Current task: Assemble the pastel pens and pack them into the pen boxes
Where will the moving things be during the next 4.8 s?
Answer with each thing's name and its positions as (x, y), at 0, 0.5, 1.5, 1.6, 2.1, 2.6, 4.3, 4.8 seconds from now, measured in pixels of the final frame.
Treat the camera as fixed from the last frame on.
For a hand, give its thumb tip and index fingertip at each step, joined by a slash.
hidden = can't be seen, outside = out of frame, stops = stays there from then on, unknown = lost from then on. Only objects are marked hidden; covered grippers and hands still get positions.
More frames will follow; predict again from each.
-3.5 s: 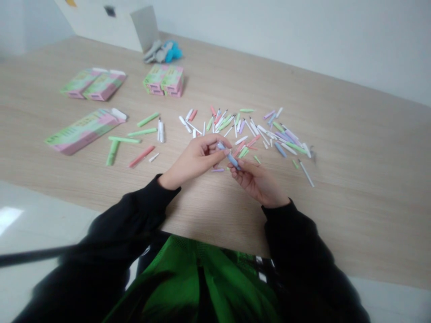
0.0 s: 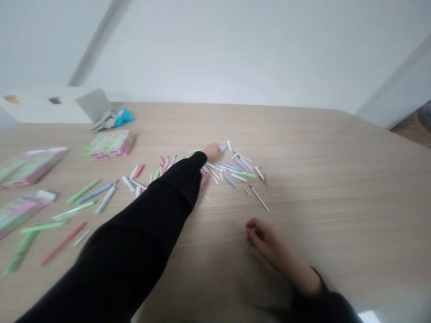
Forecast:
light blue pen: (223, 149) (160, 177) (152, 206) (148, 209) (143, 210) (152, 213) (140, 217) (138, 213)
left hand: (229, 151)/(226, 149) (167, 182)/(171, 184) (163, 213)/(158, 221) (165, 215)/(160, 226) (163, 213)/(155, 227) (166, 215)/(170, 227) (152, 208)/(161, 221) (143, 209)/(153, 214)
right hand: (248, 229)/(246, 232) (202, 200)/(212, 200) (162, 203)/(177, 207) (157, 208)/(171, 213) (161, 211)/(159, 205) (171, 205)/(171, 204) unknown

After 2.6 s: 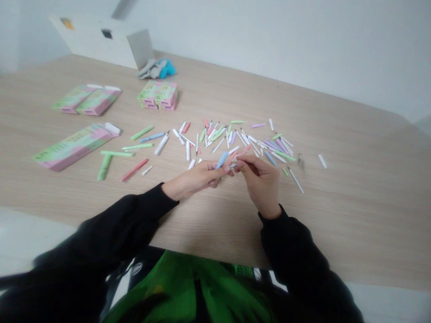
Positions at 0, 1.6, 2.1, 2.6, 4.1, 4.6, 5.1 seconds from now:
light blue pen: (221, 162) (215, 162) (214, 158) (223, 162) (226, 169) (231, 166) (229, 177)
open pink and green pen box: (75, 146) (75, 146) (75, 146) (75, 146) (75, 146) (75, 146) (100, 150)
left hand: (234, 167)/(228, 179) (224, 158)/(227, 171) (215, 157)/(221, 163) (223, 165)/(218, 171) (224, 178)/(226, 184) (186, 152)/(187, 142) unknown

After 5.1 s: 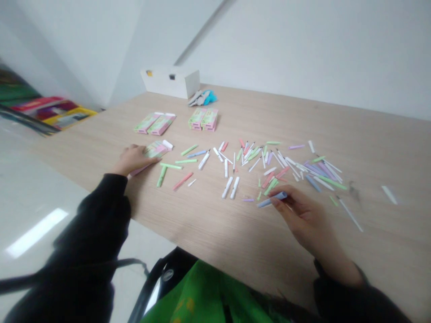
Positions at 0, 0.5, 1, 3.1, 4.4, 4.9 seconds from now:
light blue pen: (273, 200) (291, 188) (257, 214) hidden hidden hidden
open pink and green pen box: (166, 163) (186, 170) (216, 209) (212, 230) hidden (217, 232)
right hand: (270, 198)/(269, 197) (291, 191)/(308, 172) (260, 216)/(263, 207) (226, 281)/(215, 240) (230, 271)/(215, 237) (216, 277)/(212, 247)

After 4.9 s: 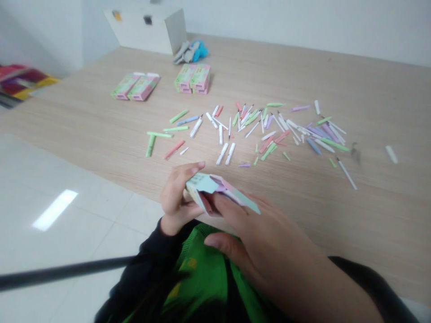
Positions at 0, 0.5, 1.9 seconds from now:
open pink and green pen box: (209, 194) (218, 174) (241, 189)
right hand: (206, 231)/(203, 207) (236, 180)/(248, 156) (264, 187)/(250, 178)

